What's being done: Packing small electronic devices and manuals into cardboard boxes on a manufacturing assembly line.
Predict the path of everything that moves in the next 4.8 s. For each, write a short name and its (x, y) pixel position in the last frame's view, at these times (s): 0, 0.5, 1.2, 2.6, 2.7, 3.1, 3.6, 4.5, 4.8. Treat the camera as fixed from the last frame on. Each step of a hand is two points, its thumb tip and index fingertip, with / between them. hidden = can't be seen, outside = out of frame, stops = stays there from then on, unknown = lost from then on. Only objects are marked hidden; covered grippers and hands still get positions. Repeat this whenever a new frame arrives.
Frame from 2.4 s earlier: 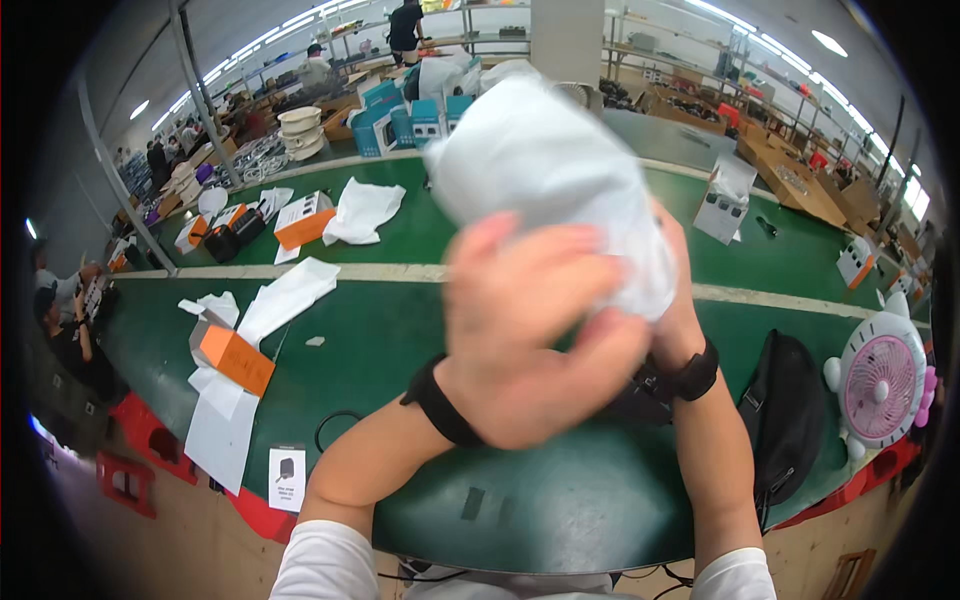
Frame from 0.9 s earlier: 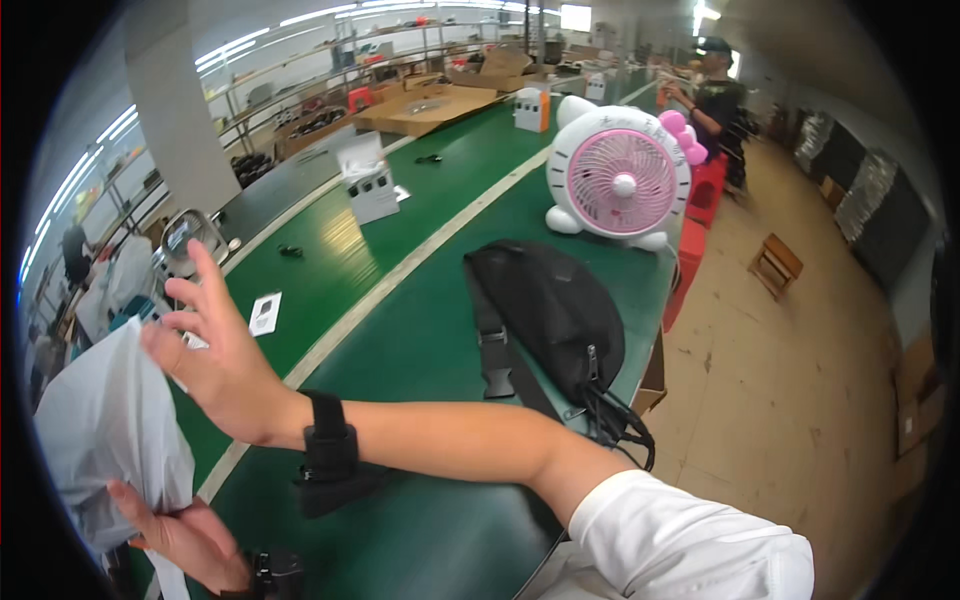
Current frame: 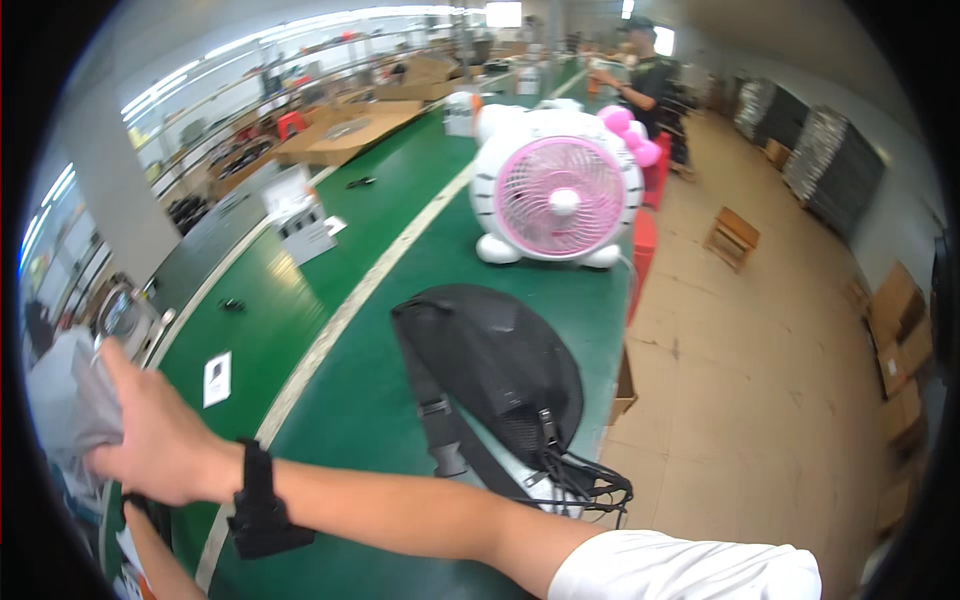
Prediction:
device wrapped in white plastic bag: (72, 402) (244, 165) (171, 257) (172, 497) (217, 515) (256, 461) (242, 401) (232, 285) (232, 285)
white and orange cardboard box: hidden (191, 414) (222, 414) (184, 512) (216, 497) (262, 491) (236, 336) (247, 306) (247, 306)
white and orange cardboard box: (143, 597) (143, 597) (143, 597) (143, 597) (143, 597) (143, 597) (158, 530) outside outside
left hand: (152, 454)/(144, 429) (168, 410)/(166, 421) (186, 408)/(185, 410) (239, 575)/(187, 559) (254, 561)/(200, 544) (258, 565)/(209, 546) (148, 519)/(129, 507) unknown
right hand: (107, 458)/(105, 372) (102, 295)/(107, 258) (74, 365)/(82, 337) (232, 575)/(210, 534) (239, 561)/(227, 531) (250, 544)/(234, 530) (202, 365)/(190, 350) (216, 552)/(208, 541) (222, 549)/(218, 546)

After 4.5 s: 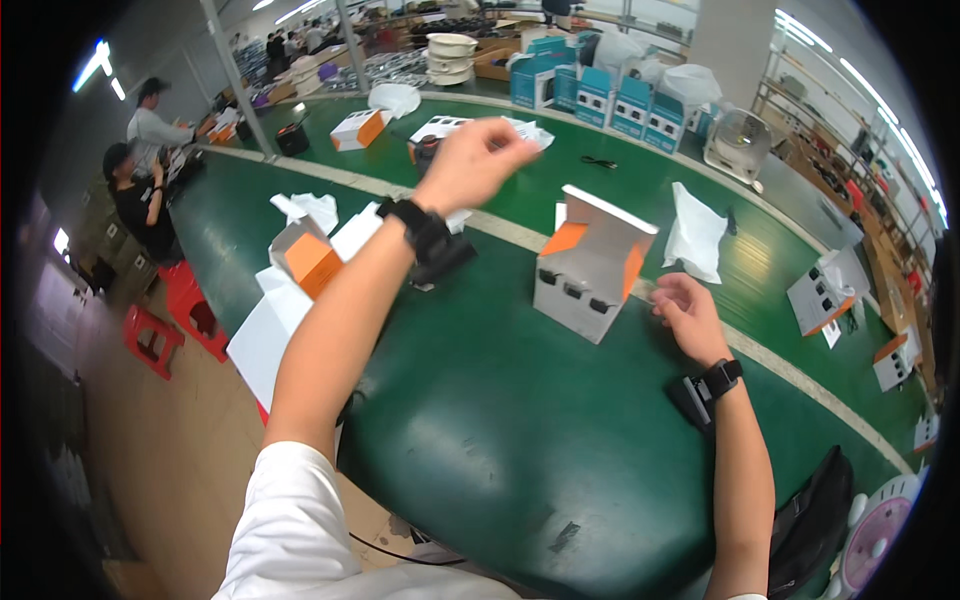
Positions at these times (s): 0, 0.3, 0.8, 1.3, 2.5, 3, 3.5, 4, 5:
black portable speaker with strap: (492, 157) (493, 159) (512, 162) (511, 154) hidden (782, 342) (768, 339) (785, 332) (860, 294)
white plastic bag: (696, 232) (696, 232) (696, 232) (696, 232) (727, 364) (671, 446) (670, 441) (681, 442) (686, 399)
left hand: (539, 173)/(522, 151) (492, 190)/(481, 150) (510, 185)/(491, 144) (519, 166)/(498, 135) (696, 409)/(700, 386) (654, 388)/(663, 379) (665, 369)/(654, 356) (704, 269)/(702, 269) (651, 351)/(658, 346)
right hand: (657, 303)/(656, 288) (652, 305)/(647, 297) (651, 295)/(648, 294) (754, 295)/(769, 272) unknown

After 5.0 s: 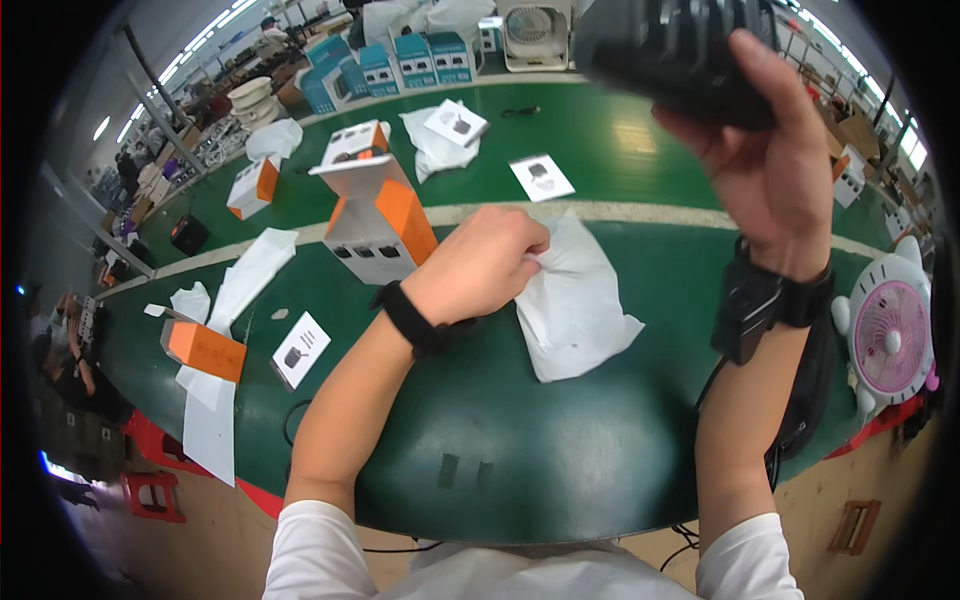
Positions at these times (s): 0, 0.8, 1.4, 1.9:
black portable speaker with strap: (675, 57) (480, 173) hidden hidden
white plastic bag: (573, 300) (329, 245) (536, 97) (338, 115)
left hand: (519, 270)/(526, 261) (362, 200)/(366, 217) (496, 219)/(424, 167) (408, 118)/(409, 86)
right hand: (751, 54)/(694, 36) (505, 246)/(490, 123) (525, 163)/(548, 105) (662, 57)/(619, 41)

